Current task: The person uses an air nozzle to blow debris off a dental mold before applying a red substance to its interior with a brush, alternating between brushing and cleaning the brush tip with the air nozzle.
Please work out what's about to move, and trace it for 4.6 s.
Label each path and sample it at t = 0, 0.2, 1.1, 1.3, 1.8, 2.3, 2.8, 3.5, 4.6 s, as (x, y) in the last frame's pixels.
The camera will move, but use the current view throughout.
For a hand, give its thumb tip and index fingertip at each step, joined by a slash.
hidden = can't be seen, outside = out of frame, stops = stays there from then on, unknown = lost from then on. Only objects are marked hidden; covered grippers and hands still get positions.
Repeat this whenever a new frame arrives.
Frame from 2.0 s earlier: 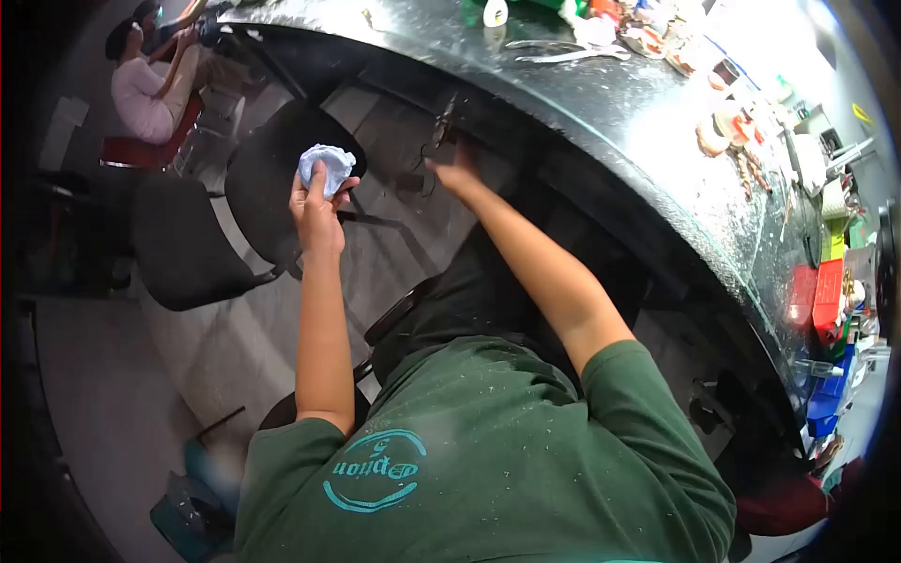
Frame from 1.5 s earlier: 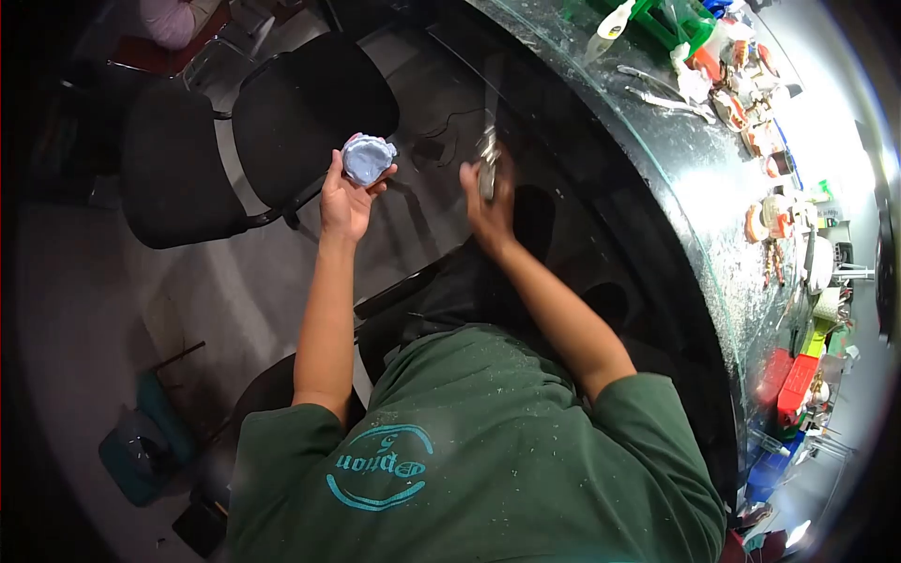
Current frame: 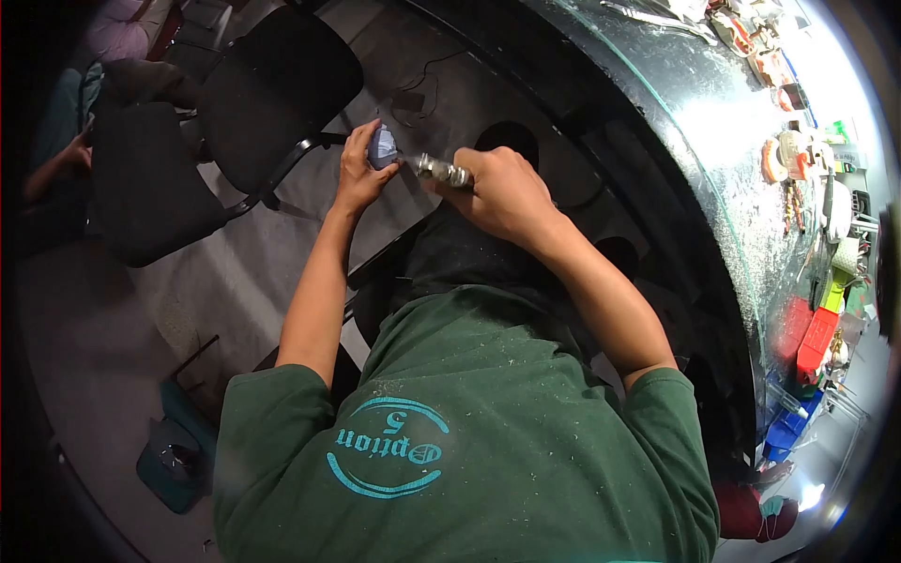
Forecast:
blue dental mold: (381, 146) (381, 146) (367, 146) (362, 142) (370, 142) (367, 144) (369, 136) (549, 43) (765, 68)
metal air nozzle gun: (442, 172) (443, 177) (451, 171) (441, 193) (448, 182) (449, 181) (465, 159) hidden hidden
left hand: (397, 162)/(379, 121) (400, 163)/(378, 123) (345, 127)/(375, 118) (339, 127)/(370, 116) (346, 127)/(377, 116) (349, 124)/(372, 113) (385, 142)/(365, 109) outside/(578, 3) (777, 36)/(777, 65)
right hand: (435, 182)/(473, 187) (436, 187)/(475, 189) (442, 185)/(477, 186) (435, 205)/(472, 201) (439, 197)/(478, 197) (437, 193)/(474, 192) (455, 175)/(483, 168) (464, 86)/(465, 58) (566, 281)/(572, 268)

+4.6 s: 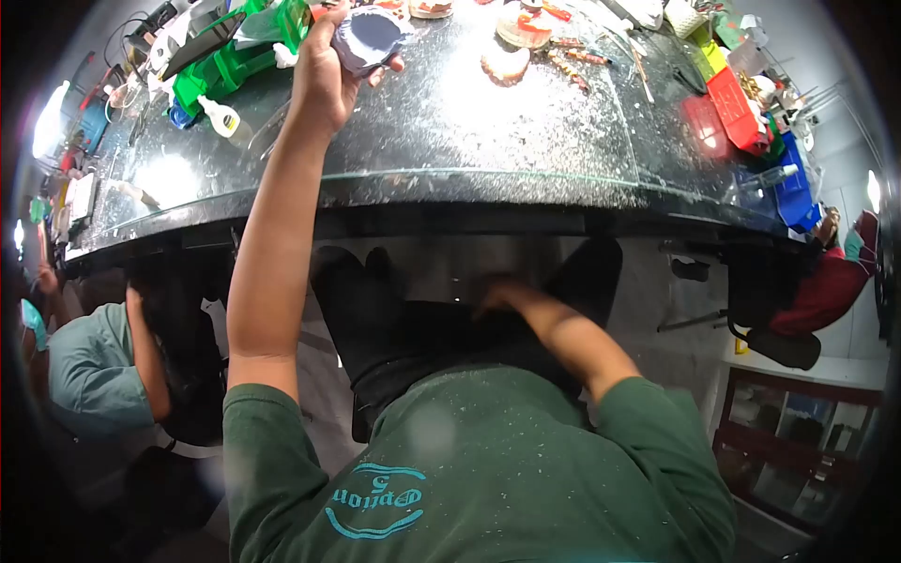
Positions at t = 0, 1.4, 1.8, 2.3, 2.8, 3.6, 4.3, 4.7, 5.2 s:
blue dental mold: (369, 39) outside (434, 3) (421, 12) (437, 37) (408, 61) (414, 55) stops
left hand: (337, 10)/(376, 18) outside outside outside (431, 26)/(435, 0) (423, 18)/(414, 9) (351, 341)/(350, 333) (279, 294)/(277, 289) (325, 326)/(322, 324)
right hand: (481, 315)/(481, 299) (625, 262)/(613, 250) (528, 34)/(529, 24) (537, 40)/(538, 34) (627, 48)/(627, 39) (606, 327)/(603, 323) (598, 307)/(599, 309) (598, 304)/(597, 306) (602, 310)/(601, 308)

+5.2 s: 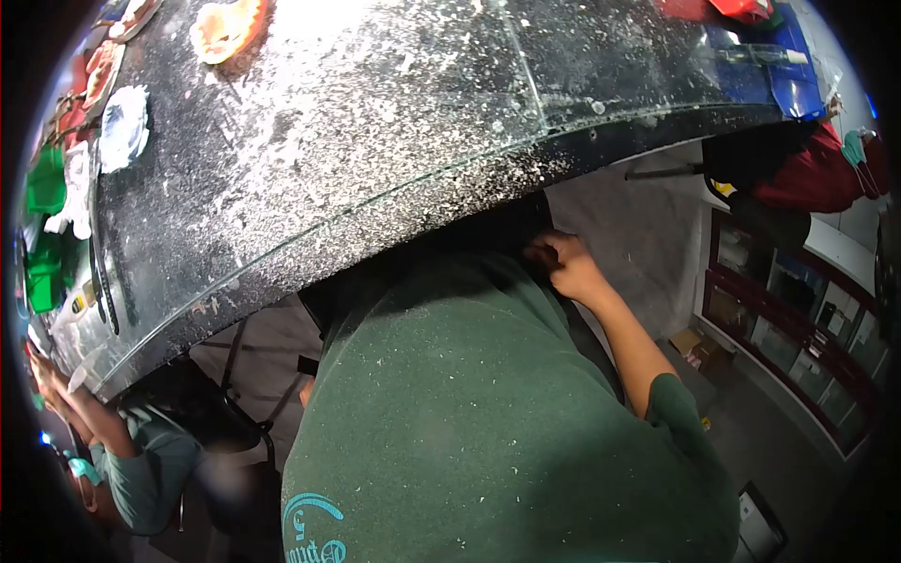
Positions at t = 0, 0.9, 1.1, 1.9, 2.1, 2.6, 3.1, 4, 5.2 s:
left hand: (260, 389)/(258, 381) (332, 374)/(334, 372) (332, 374)/(336, 374) (240, 400)/(244, 399) (204, 397)/(210, 397) (254, 379)/(260, 382) (336, 366)/(344, 375) (180, 442)/(180, 407) unknown
right hand: (533, 254)/(532, 249) (531, 255)/(532, 249) (529, 255)/(532, 248) (506, 239)/(508, 234) (532, 237)/(532, 230) (577, 318)/(578, 312) (583, 311)/(582, 316) (398, 52)/(363, 14) unknown

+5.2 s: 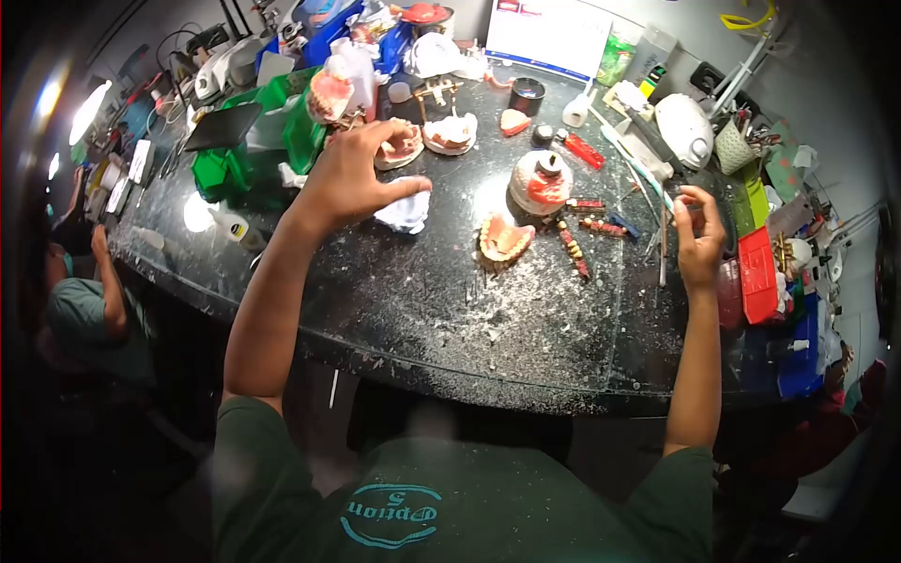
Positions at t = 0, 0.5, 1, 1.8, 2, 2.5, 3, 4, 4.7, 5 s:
long wooden-handled brush: hidden hidden hidden hidden hidden hidden (615, 285) (519, 342) (548, 315) (490, 386)
small white bottle cap: (341, 46) (341, 46) (356, 37) (354, 34) (396, 17) (475, 176) (475, 176) (475, 176) hidden hidden
left hand: (427, 186)/(409, 136) (292, 114)/(297, 113) (359, 42)/(349, 39) (355, 30)/(352, 36) (398, 19)/(395, 22) (478, 150)/(480, 132) (406, 90)/(562, 116) (229, 202)/(389, 75) (242, 203)/(409, 96) (238, 202)/(377, 104)
right hand: (681, 205)/(681, 195) (683, 208)/(684, 201) (710, 212)/(710, 205) (697, 213)/(698, 209) (688, 191)/(689, 188) (637, 155)/(639, 149) (553, 281)/(559, 256) (420, 321)/(421, 316) (457, 285)/(458, 280) (405, 345)/(398, 345)

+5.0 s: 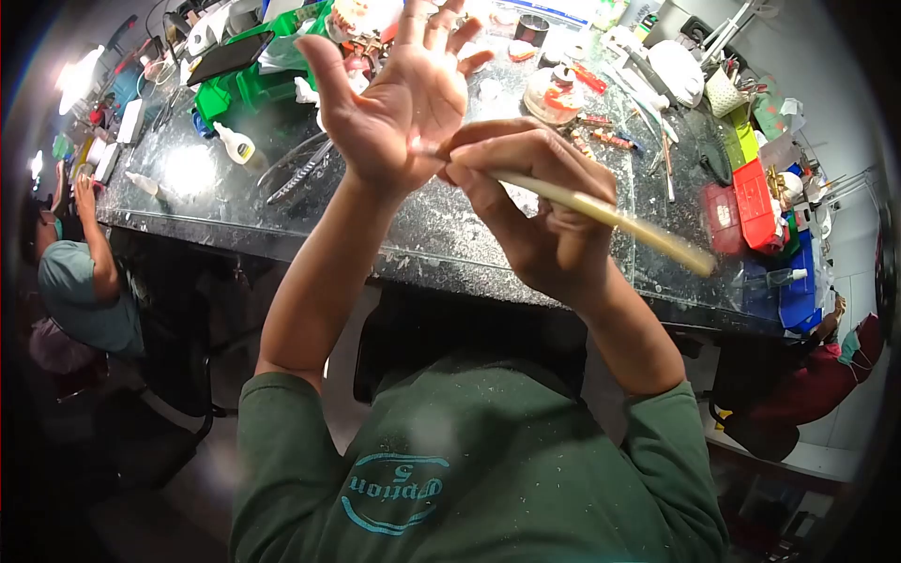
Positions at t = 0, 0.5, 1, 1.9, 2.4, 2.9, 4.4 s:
metal air nozzle gun: hidden hidden (246, 270) (241, 360) (253, 343) (254, 338) (227, 265)
long wooden-handled brush: (570, 198) (449, 218) (190, 354) (229, 355) (240, 353) (245, 356) hidden
left hand: (281, 66)/outside (170, 170)/(261, 50) (134, 333)/(152, 328) (230, 327)/(242, 329) (245, 326)/(260, 327) (254, 326)/(257, 321) (206, 334)/(211, 342)
right hand: (475, 168)/(474, 159) (348, 214)/(340, 205) (284, 334)/(285, 284) (250, 373)/(274, 358) (259, 354)/(281, 346) (261, 351)/(285, 343) (226, 278)/(232, 243)

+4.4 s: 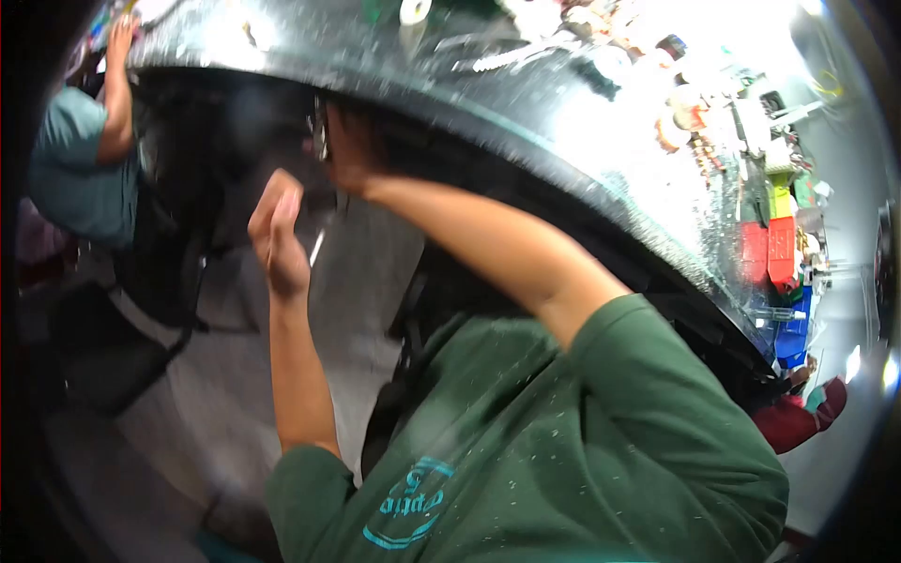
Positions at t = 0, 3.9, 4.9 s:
blue dental mold: hidden (623, 5) (636, 52)
left hand: (292, 197)/(290, 212) outside (623, 18)/(652, 47)
right hand: (305, 148)/(331, 108) outside (766, 68)/(753, 61)

